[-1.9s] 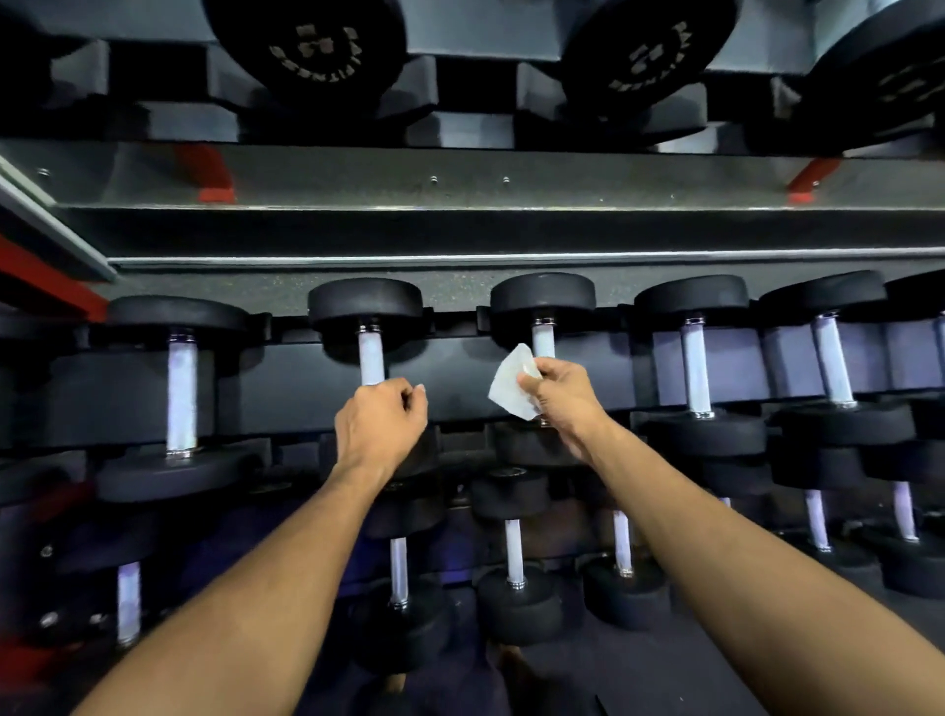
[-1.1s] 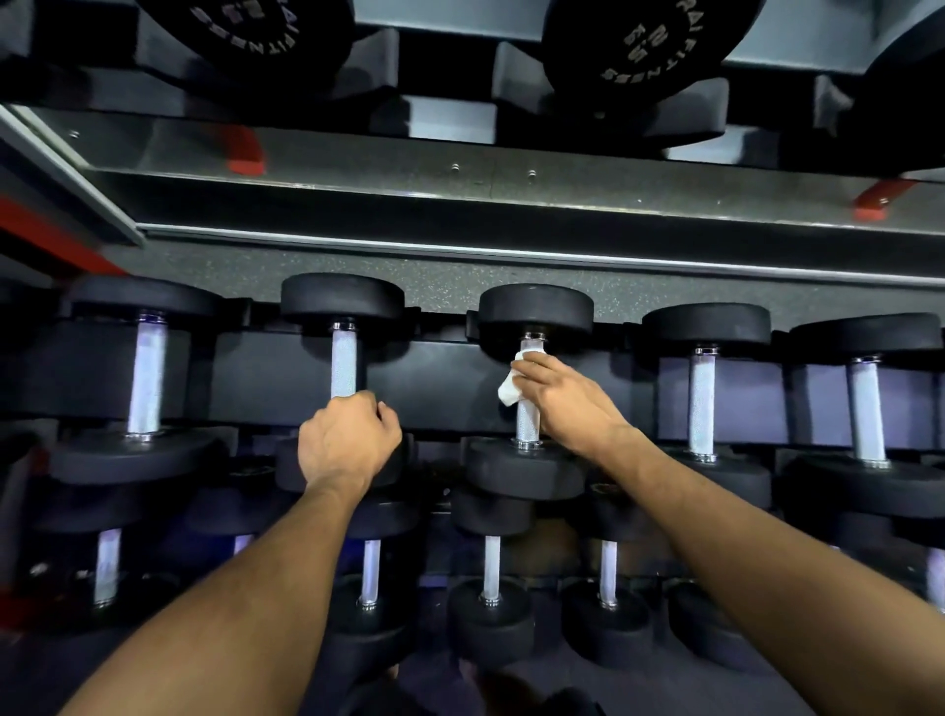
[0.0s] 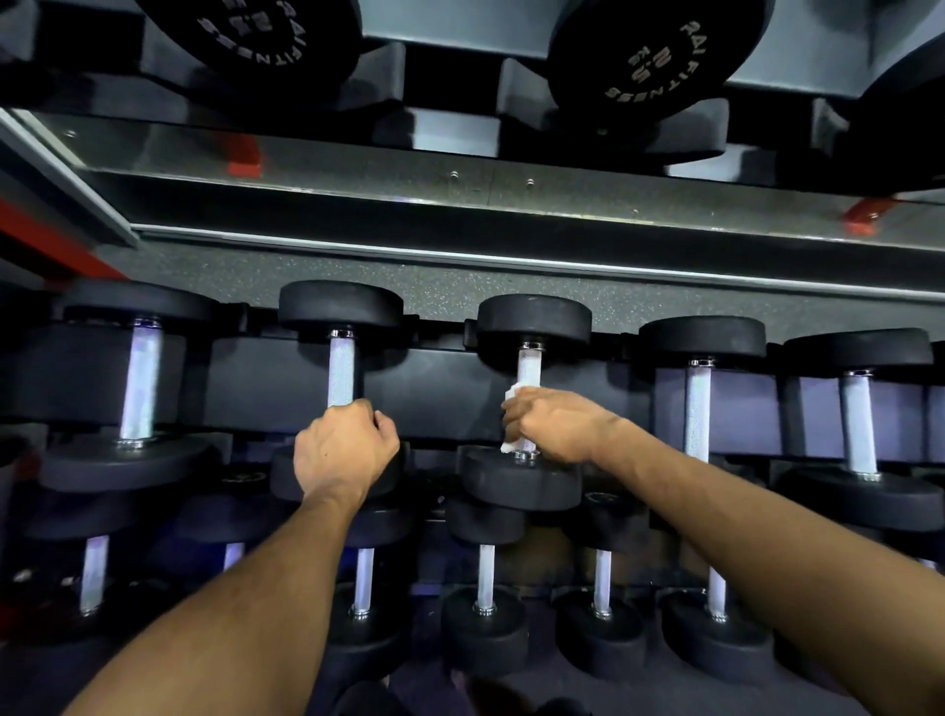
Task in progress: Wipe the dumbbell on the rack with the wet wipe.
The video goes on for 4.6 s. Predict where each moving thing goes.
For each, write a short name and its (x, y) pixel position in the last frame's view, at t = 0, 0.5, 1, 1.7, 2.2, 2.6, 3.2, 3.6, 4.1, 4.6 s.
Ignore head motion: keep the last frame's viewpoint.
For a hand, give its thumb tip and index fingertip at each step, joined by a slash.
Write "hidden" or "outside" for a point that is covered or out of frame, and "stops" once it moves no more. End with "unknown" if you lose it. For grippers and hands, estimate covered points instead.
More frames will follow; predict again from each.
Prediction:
white wet wipe: (515, 419) (516, 382) (516, 379) (512, 432) (522, 424) (535, 423) (537, 399) (517, 396) (514, 384) (514, 411)
right hand: (520, 438)/(522, 446) (524, 402)/(513, 402) (536, 391)/(523, 386) (537, 434)/(521, 428) (527, 442)/(536, 434) (540, 422)/(543, 430) (543, 406)/(526, 408) (540, 391)/(521, 386) (539, 367)/(534, 370) (523, 397)/(519, 408)

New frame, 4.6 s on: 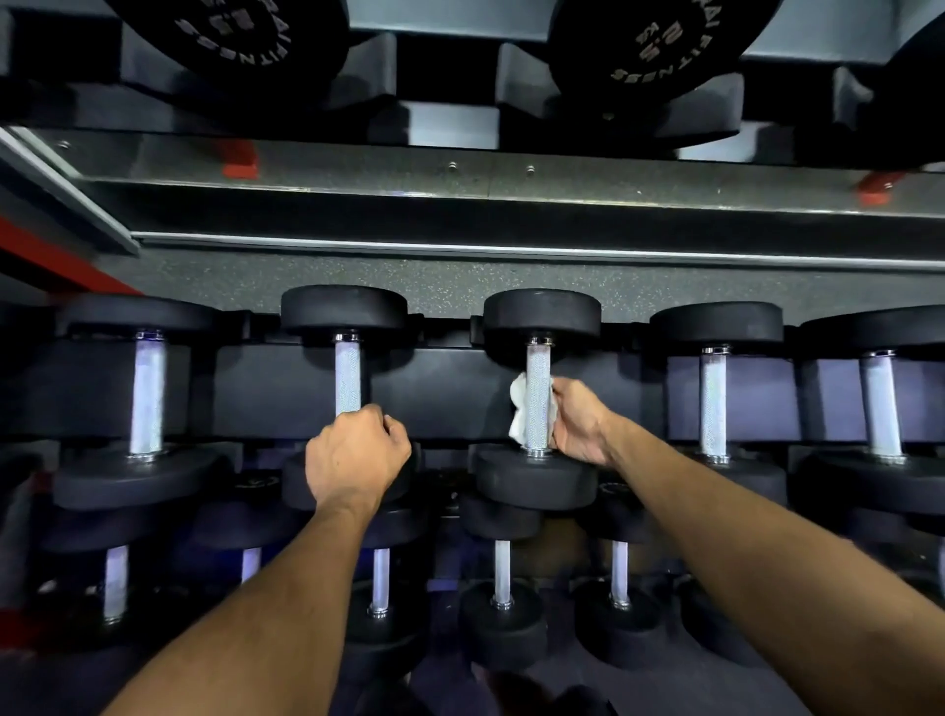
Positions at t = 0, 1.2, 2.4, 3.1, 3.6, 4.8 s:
white wet wipe: (524, 409) (535, 384) (517, 386) (524, 382) (534, 429) (745, 364)
left hand: (385, 419)/(376, 439) (386, 423)/(375, 443) (386, 421)/(375, 446) (387, 421)/(376, 442) (388, 422)/(379, 443) (597, 423)/(581, 447)
right hand: (533, 394)/(529, 405) (556, 422)/(540, 414) (515, 423)/(514, 419) (530, 401)/(533, 408) (557, 432)/(541, 433) (768, 372)/(753, 356)

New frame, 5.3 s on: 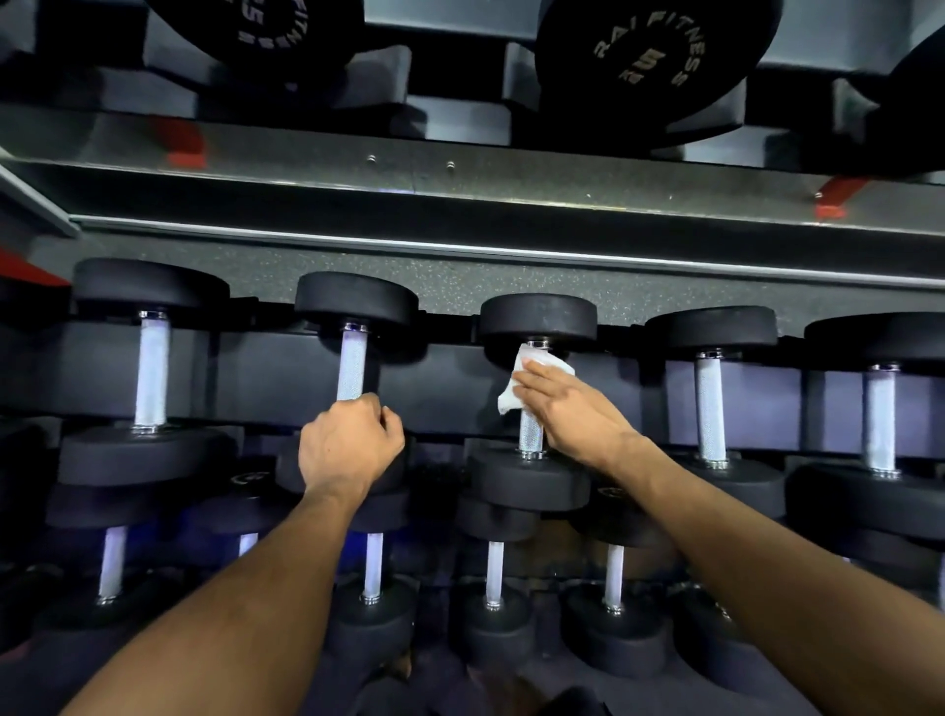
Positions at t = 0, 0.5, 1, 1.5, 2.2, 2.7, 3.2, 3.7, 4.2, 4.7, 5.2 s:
white wet wipe: (529, 373) (519, 383) (520, 392) (516, 417) (522, 381) (514, 410) (523, 426) (543, 420) (528, 408) (517, 381) (518, 378)
right hand: (536, 412)/(519, 391) (534, 397)/(511, 388) (532, 426)/(531, 431) (521, 442)/(524, 445) (527, 411)/(522, 411) (529, 421)/(525, 415) (530, 438)/(536, 433) (570, 420)/(549, 422) (541, 408)/(524, 410) (548, 356)/(519, 363) (549, 344)/(514, 349)

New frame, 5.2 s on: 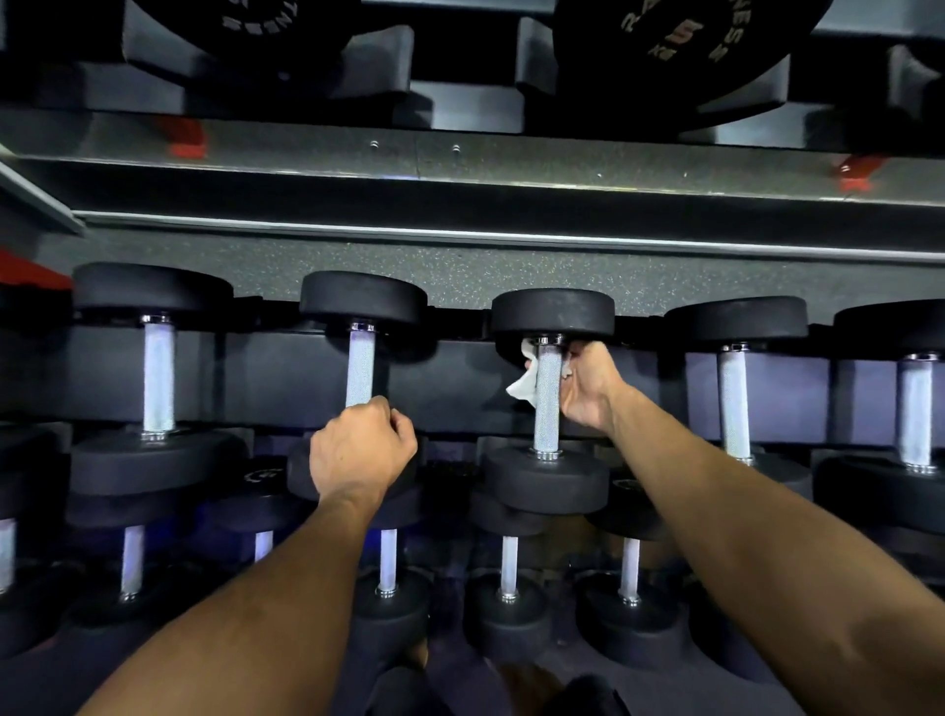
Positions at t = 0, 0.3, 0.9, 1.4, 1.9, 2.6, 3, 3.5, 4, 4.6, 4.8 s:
white wet wipe: (532, 375) (539, 420) (557, 397) (535, 372) (521, 419) (520, 450) (611, 432) (751, 388) (714, 382) (720, 374) (708, 401)
left hand: (393, 416)/(381, 438) (394, 416)/(384, 438) (394, 418)/(384, 442) (391, 417)/(383, 441) (392, 418)/(383, 441) (395, 419)/(383, 437) (507, 427)/(490, 444) (625, 427)/(608, 447) (605, 431)/(594, 449) stops
right hand: (563, 339)/(527, 346) (562, 390)/(543, 412) (563, 397)/(563, 402) (548, 391)/(543, 385) (535, 421)/(526, 424) (536, 442)/(527, 449) (623, 414)/(613, 417) (772, 397)/(759, 391) (731, 407)/(724, 399) (726, 416)/(722, 418) (738, 439)/(737, 437)

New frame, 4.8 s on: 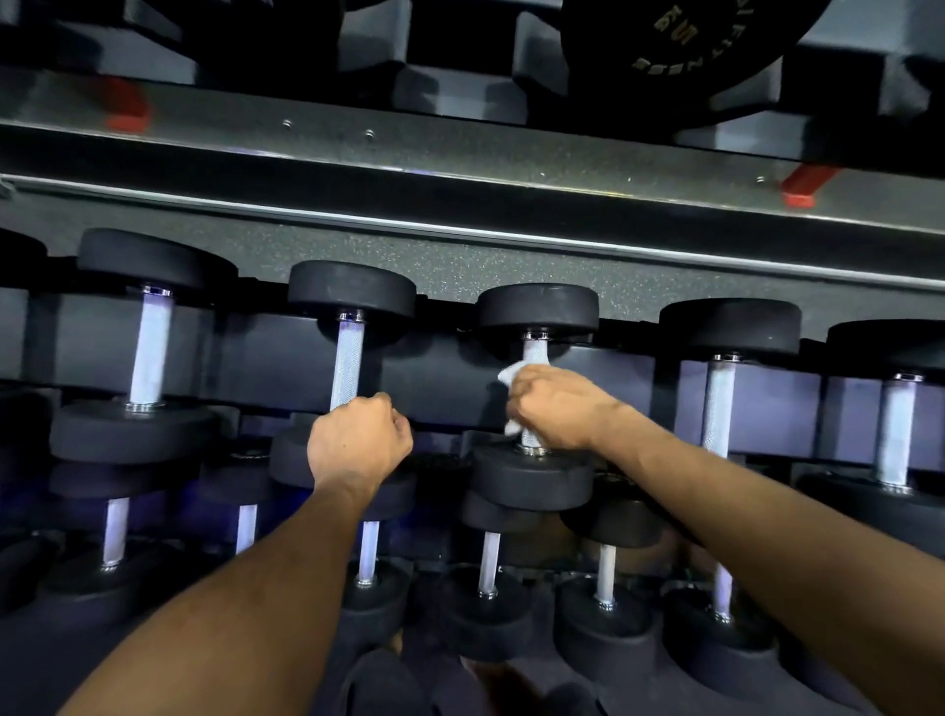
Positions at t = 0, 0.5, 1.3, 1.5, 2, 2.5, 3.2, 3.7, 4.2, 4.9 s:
white wet wipe: (512, 388) (517, 364) (516, 403) (520, 369) (514, 377) (522, 381) (544, 430) (548, 401) (549, 391) (519, 407)
right hand: (537, 428)/(535, 426) (537, 405)/(531, 404) (535, 430)/(526, 425) (535, 391)/(528, 394) (539, 392)/(536, 390) (537, 399)/(534, 394) (552, 419)/(548, 416) (568, 404)/(554, 414) (558, 384)/(551, 389) (551, 390)/(519, 392)

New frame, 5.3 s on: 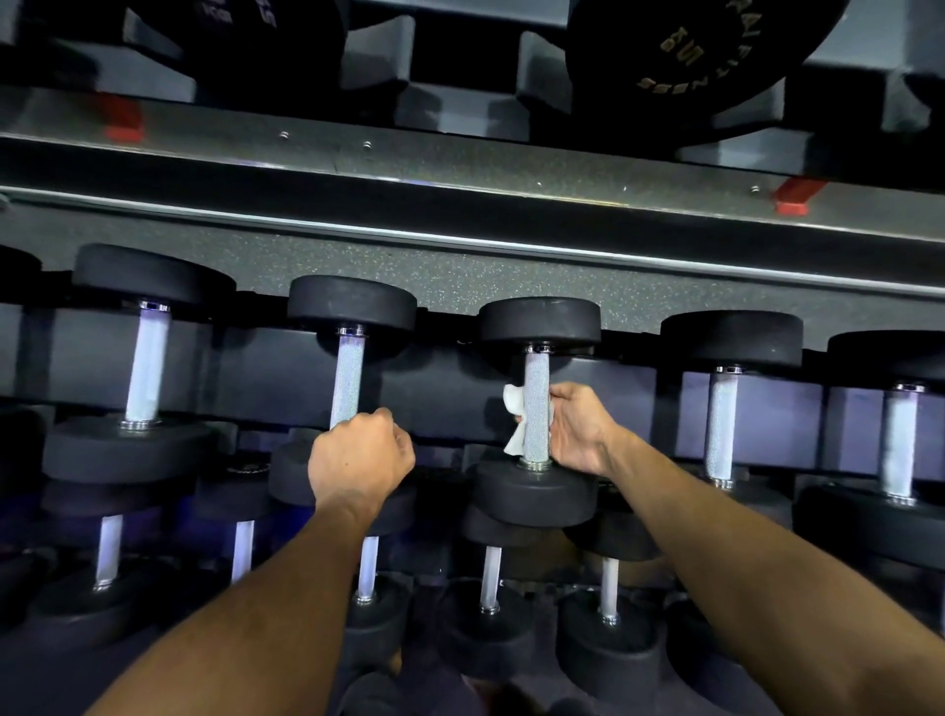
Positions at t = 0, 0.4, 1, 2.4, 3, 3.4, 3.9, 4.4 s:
white wet wipe: (518, 418) (519, 416) (534, 434) (517, 447) (658, 439) (736, 383) (701, 398) (711, 415)
left hand: (385, 429)/(378, 446) (385, 429)/(377, 443) (389, 430)/(379, 446) (388, 429)/(379, 444) (575, 421)/(556, 437) (590, 438)/(574, 456) (584, 442)/(574, 460) (579, 442)/(573, 458)
right hand: (549, 388)/(515, 402) (541, 390)/(516, 399) (550, 406)/(530, 427) (534, 445)/(532, 444) (668, 424)/(661, 429) (756, 391)/(744, 385) (717, 419)/(714, 413) (707, 460)/(711, 460)

